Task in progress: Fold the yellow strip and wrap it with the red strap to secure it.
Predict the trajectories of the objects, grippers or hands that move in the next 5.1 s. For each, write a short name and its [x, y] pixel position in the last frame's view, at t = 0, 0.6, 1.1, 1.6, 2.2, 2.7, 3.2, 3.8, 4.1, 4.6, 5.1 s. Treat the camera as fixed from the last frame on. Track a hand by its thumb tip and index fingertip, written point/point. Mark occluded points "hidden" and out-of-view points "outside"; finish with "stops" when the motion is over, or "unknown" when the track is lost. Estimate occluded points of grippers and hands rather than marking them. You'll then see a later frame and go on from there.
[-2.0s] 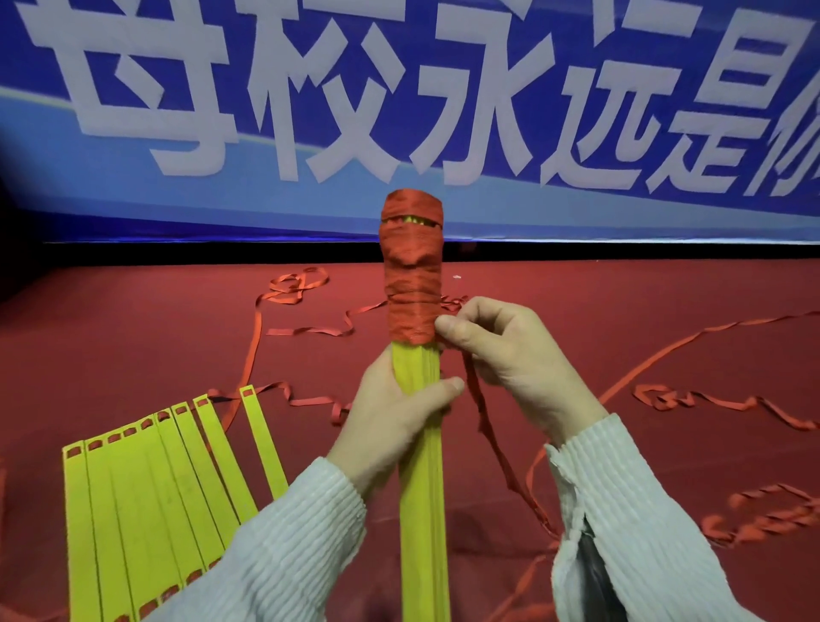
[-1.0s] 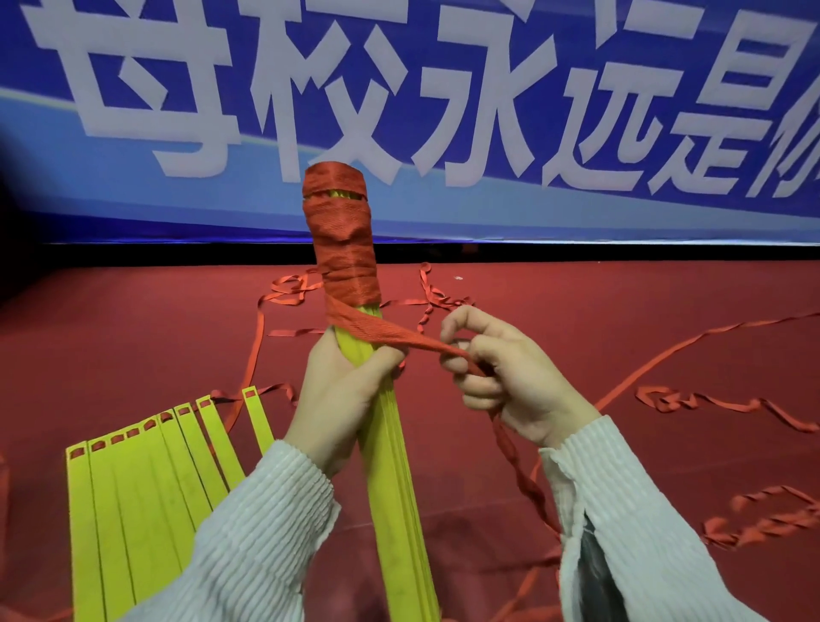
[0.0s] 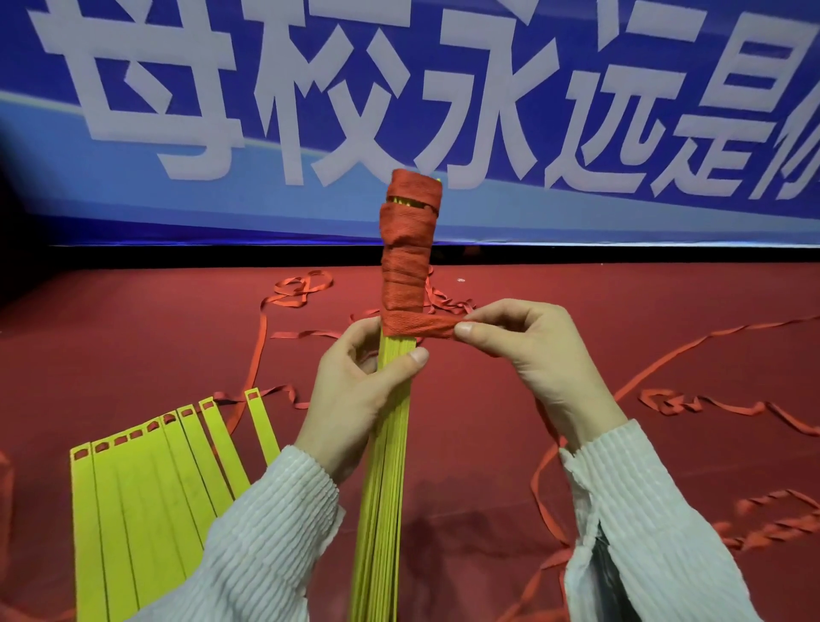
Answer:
bundle of folded yellow strips: [393, 413] [391, 429] [427, 403] [398, 440] [388, 448] [420, 419] [433, 427] [398, 416] [397, 416] [390, 414] [416, 397]
long red fabric strap: [405, 298] [394, 299] [430, 292] [399, 309] [403, 308] [413, 309] [420, 308] [381, 293] [384, 296] [404, 289] [425, 288]
left hand: [422, 355]/[404, 327] [415, 356]/[402, 341] [428, 355]/[436, 334] [429, 376]/[415, 361] [429, 369]/[391, 347] [458, 379]/[422, 341] [455, 372]/[445, 349] [416, 350]/[403, 334] [416, 350]/[394, 328] [420, 351]/[390, 333] [423, 336]/[434, 329]
right hand: [460, 330]/[462, 328] [450, 318]/[449, 313] [456, 316]/[467, 321] [451, 361]/[449, 362] [464, 342]/[463, 352] [444, 329]/[453, 329] [439, 334]/[455, 336] [491, 350]/[473, 331] [461, 344]/[460, 347] [481, 321]/[475, 317] [449, 314]/[448, 320]

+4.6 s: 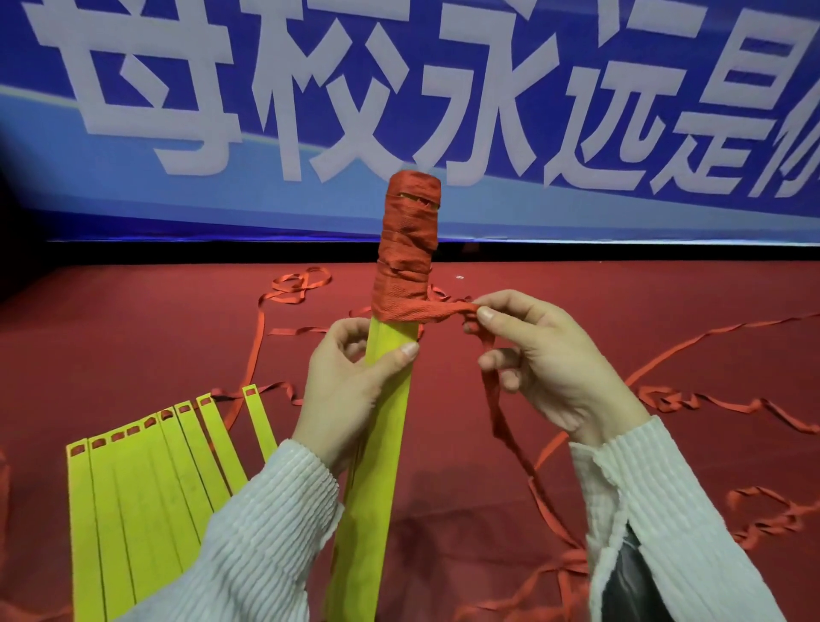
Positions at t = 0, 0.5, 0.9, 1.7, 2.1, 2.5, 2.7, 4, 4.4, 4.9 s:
bundle of folded yellow strips: [387, 410] [413, 393] [406, 416] [419, 432] [412, 435] [427, 384] [426, 392] [422, 377] stops
long red fabric strap: [401, 285] [422, 284] [406, 295] [415, 305] [429, 321] [429, 300] [437, 314] [428, 304] stops
left hand: [417, 347]/[387, 329] [420, 332]/[431, 325] [441, 369]/[412, 337] [471, 384]/[451, 359] [458, 413]/[468, 387] [481, 389]/[466, 377] [467, 420]/[482, 407] [459, 369]/[440, 362] [466, 370]/[449, 348] [457, 371]/[429, 340]
right hand: [479, 316]/[473, 313] [446, 310]/[444, 316] [456, 322]/[453, 317] [432, 340]/[450, 339] [444, 354]/[415, 343] [441, 329]/[448, 312] [435, 355]/[426, 339] [429, 336]/[434, 314] [426, 341]/[451, 321] [447, 336]/[454, 320]

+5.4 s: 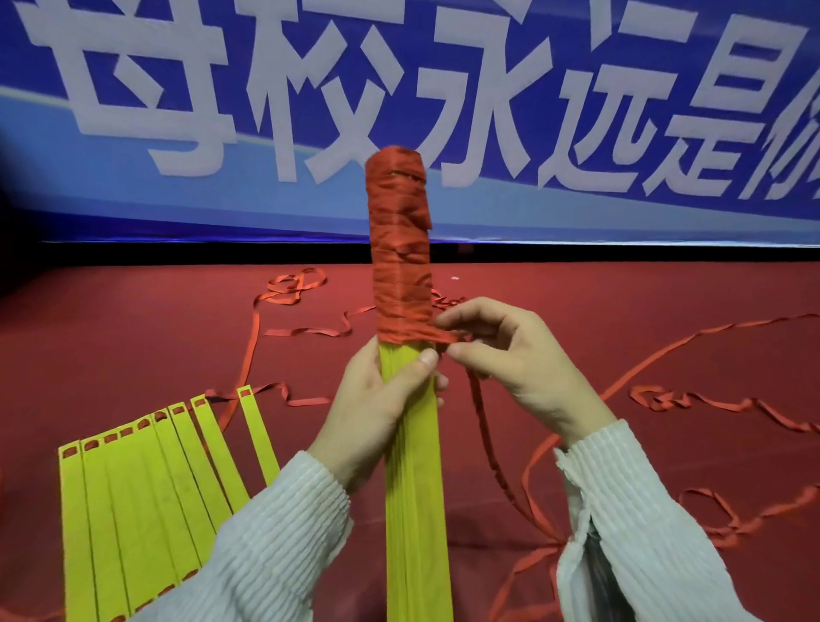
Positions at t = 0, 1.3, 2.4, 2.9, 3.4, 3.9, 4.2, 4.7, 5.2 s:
bundle of folded yellow strips: [414, 408] [415, 382] [417, 384] [386, 400] [385, 399] [421, 384] [391, 383] [405, 384] [387, 380]
long red fabric strap: [405, 298] [417, 305] [423, 310] [366, 287] [383, 286] [415, 284] [399, 277] [418, 288] [396, 315]
left hand: [432, 357]/[432, 349] [453, 362]/[445, 343] [463, 387]/[443, 347] [409, 349]/[380, 323] [422, 353]/[396, 326] [415, 339]/[436, 337] [391, 325]/[410, 340] [398, 324]/[417, 327] [427, 375]/[409, 354]
right hand: [446, 351]/[444, 334] [423, 331]/[456, 355] [433, 329]/[443, 370] [474, 335]/[444, 314] [459, 325]/[454, 333] [446, 331]/[456, 338] [482, 318]/[458, 299] [432, 335]/[450, 338] [429, 367]/[450, 379]

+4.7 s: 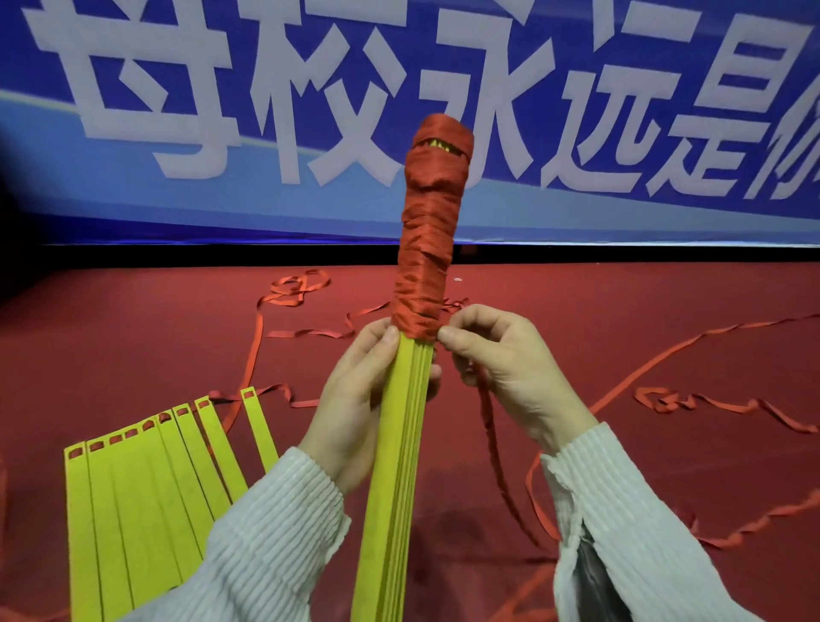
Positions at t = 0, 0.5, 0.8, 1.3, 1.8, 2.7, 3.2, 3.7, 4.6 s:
bundle of folded yellow strips: [407, 385] [390, 381] [396, 375] [399, 390] [400, 356] [394, 413] [415, 377] [385, 397] [404, 369]
long red fabric strap: [420, 289] [399, 316] [425, 308] [434, 301] [418, 283] [379, 297] [420, 300] [364, 284] [407, 292]
left hand: [401, 324]/[420, 327] [429, 376]/[412, 355] [431, 384]/[381, 331] [436, 381]/[406, 364] [440, 363]/[400, 339] [427, 355]/[408, 342] [449, 364]/[454, 356] [408, 343]/[402, 344] [455, 365]/[441, 364]
right hand: [435, 336]/[452, 338] [432, 367]/[452, 380] [446, 330]/[456, 340] [383, 368]/[387, 373] [464, 317]/[464, 327] [452, 330]/[441, 340] [433, 329]/[454, 354] [485, 312]/[460, 299] [428, 345]/[441, 338]

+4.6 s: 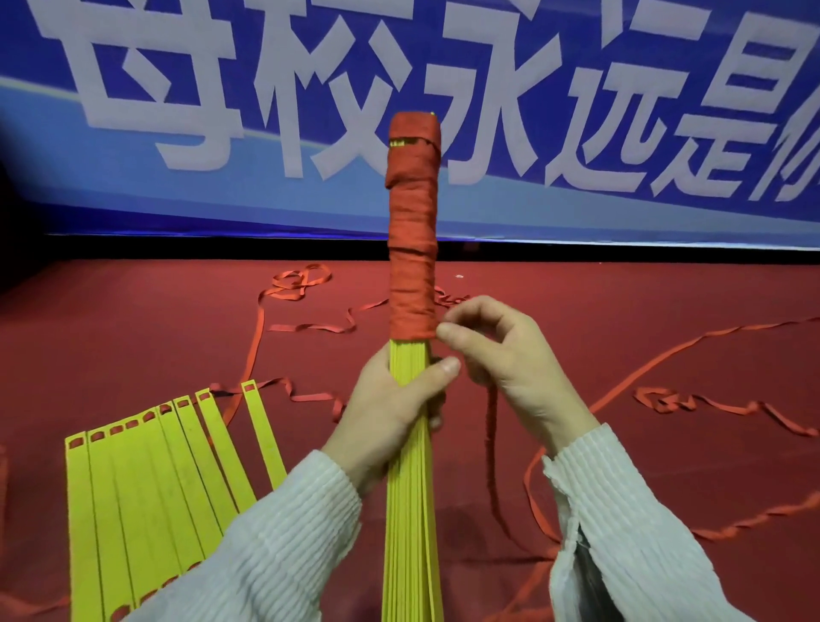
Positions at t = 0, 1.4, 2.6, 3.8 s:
bundle of folded yellow strips: [409, 365] [386, 391] [398, 395] [394, 358]
long red fabric strap: [413, 287] [378, 270] [398, 276] [394, 280]
left hand: [461, 362]/[446, 361] [420, 339]/[405, 340] [431, 355]/[418, 338] [431, 361]/[402, 331]
right hand: [434, 342]/[446, 334] [477, 319]/[471, 291] [470, 317]/[458, 290] [466, 315]/[448, 314]

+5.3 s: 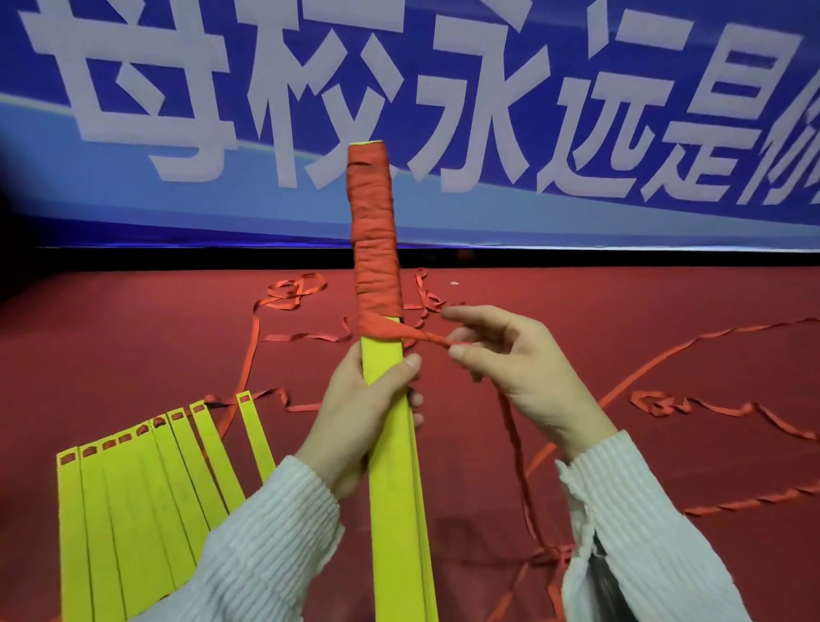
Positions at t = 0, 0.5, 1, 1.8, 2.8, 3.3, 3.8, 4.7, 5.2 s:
bundle of folded yellow strips: [389, 410] [386, 361] [408, 381] [406, 354] [395, 364] [403, 354] [392, 357] [423, 378] [389, 365]
long red fabric strap: [379, 292] [394, 279] [397, 299] [419, 279] [402, 283] [408, 276] [391, 283] [426, 293] [393, 289]
left hand: [420, 358]/[408, 355] [433, 368]/[397, 340] [464, 397]/[452, 386] [427, 359]/[419, 337] [431, 373]/[407, 333] [438, 368]/[419, 333] [427, 365]/[420, 359] [467, 388]/[454, 365] [429, 374]/[412, 355]
right hand: [450, 354]/[442, 316] [455, 326]/[450, 326] [421, 340]/[437, 352] [454, 312]/[458, 342] [441, 322]/[433, 317] [426, 324]/[453, 348] [456, 334]/[449, 309] [422, 330]/[464, 359] [464, 314]/[440, 306]

